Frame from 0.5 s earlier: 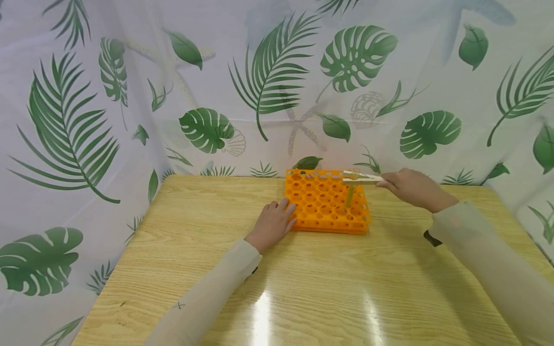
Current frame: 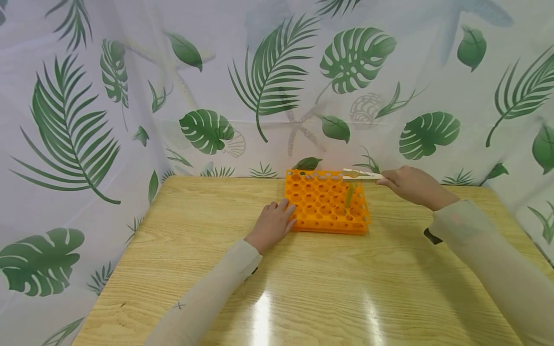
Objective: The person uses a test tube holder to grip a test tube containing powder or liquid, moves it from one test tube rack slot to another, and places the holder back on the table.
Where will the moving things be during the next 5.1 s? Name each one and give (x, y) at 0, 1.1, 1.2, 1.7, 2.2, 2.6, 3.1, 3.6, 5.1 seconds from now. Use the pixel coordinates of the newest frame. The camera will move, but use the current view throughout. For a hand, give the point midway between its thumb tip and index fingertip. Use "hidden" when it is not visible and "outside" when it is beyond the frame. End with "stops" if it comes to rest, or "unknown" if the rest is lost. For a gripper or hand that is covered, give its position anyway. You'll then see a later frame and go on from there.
wooden test tube holder: (369, 177) (370, 165) (370, 164) (371, 163) (372, 163) (372, 163) (373, 162) (376, 161) (407, 181)
right hand: (382, 186) (386, 174) (386, 174) (386, 175) (387, 175) (387, 176) (386, 174) (390, 173) (410, 186)

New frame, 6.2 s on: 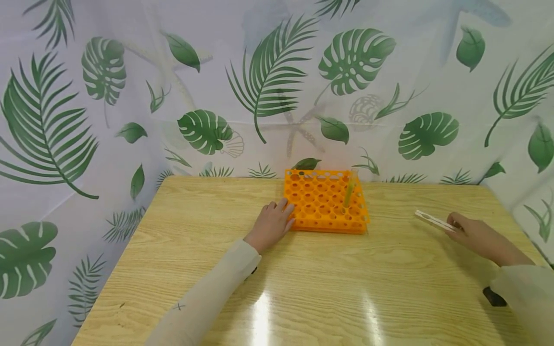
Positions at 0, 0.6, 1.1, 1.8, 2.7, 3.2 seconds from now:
wooden test tube holder: (439, 223) (449, 239) (447, 244) (445, 244) (445, 248) (445, 248)
right hand: (438, 224) (448, 242) (447, 247) (444, 248) (445, 252) (441, 249)

